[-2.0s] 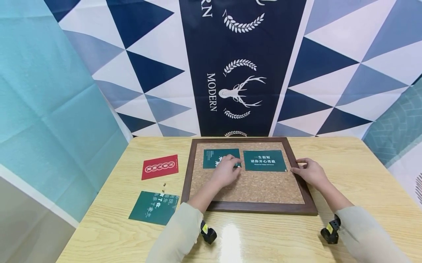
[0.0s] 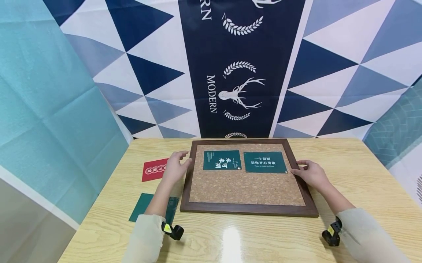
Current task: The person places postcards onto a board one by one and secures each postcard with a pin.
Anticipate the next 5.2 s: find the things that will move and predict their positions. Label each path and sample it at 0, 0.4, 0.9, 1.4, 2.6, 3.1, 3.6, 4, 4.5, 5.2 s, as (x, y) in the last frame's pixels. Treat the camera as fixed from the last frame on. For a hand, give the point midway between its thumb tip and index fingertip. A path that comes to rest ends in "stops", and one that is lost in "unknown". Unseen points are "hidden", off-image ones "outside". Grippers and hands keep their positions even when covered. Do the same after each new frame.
left hand: (197, 156) (187, 157) (173, 158) (164, 162) (154, 168) (153, 170) (155, 170) (155, 171) (153, 171) (148, 171)

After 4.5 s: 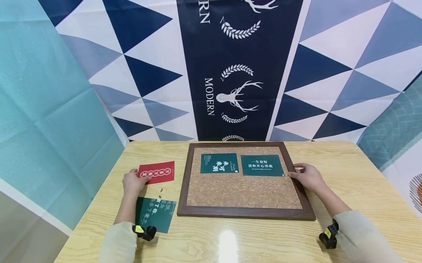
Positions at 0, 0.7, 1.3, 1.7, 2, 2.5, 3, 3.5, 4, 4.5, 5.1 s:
red postcard: (156, 173) (155, 173) (155, 172) (155, 171) (155, 170) (156, 168) (158, 167) (161, 166) (165, 165) (169, 165) (172, 165)
left hand: (149, 174) (145, 174) (144, 173) (144, 171) (144, 169) (144, 168) (146, 167) (149, 166) (154, 165) (156, 165) (160, 165)

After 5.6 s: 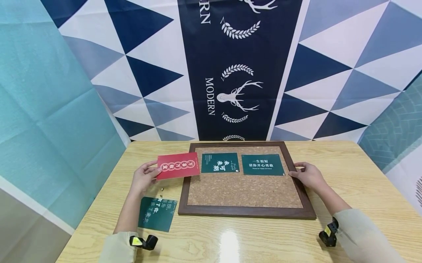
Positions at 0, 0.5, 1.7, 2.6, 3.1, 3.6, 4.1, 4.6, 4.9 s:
red postcard: (177, 166) (181, 167) (188, 171) (194, 174) (198, 176) (203, 179) (206, 180) (210, 182) (212, 183)
left hand: (165, 164) (169, 166) (176, 168) (182, 171) (186, 172) (191, 174) (194, 176) (197, 177) (200, 177)

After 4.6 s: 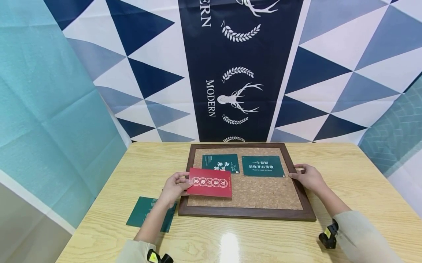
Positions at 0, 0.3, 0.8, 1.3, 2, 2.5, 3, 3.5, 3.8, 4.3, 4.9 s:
red postcard: (210, 183) (212, 184) (216, 185) (220, 186) (222, 188) stops
left hand: (197, 178) (200, 178) (204, 179) (208, 181) (211, 184) (211, 185) stops

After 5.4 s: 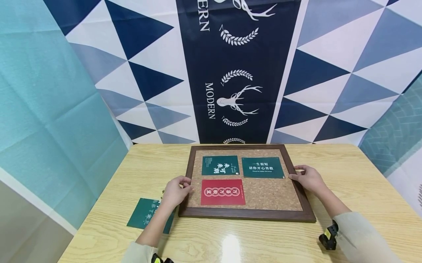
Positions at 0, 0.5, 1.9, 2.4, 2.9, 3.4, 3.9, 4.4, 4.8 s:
left hand: (198, 184) (189, 183) (174, 188) (168, 188) (168, 190) (169, 191) (170, 191) (171, 189) (170, 187)

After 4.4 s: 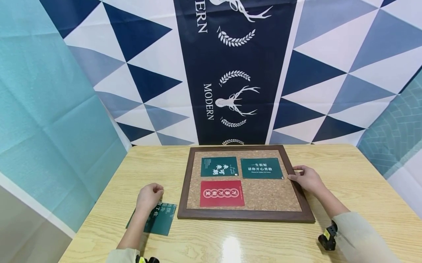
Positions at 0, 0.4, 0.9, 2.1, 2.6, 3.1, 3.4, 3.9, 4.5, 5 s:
small push pin: (162, 191) (162, 189) (163, 188) (181, 181) (182, 180) (184, 179) (185, 179) (188, 181) (191, 182) (194, 183)
left hand: (169, 190) (169, 188) (171, 188) (187, 180) (189, 179) (190, 178) (191, 178) (194, 180) (197, 182) (199, 182)
right hand: (298, 173) (298, 173) (299, 173) (296, 169) (293, 168) (287, 167) (282, 168) (274, 169) (266, 172) (259, 175)

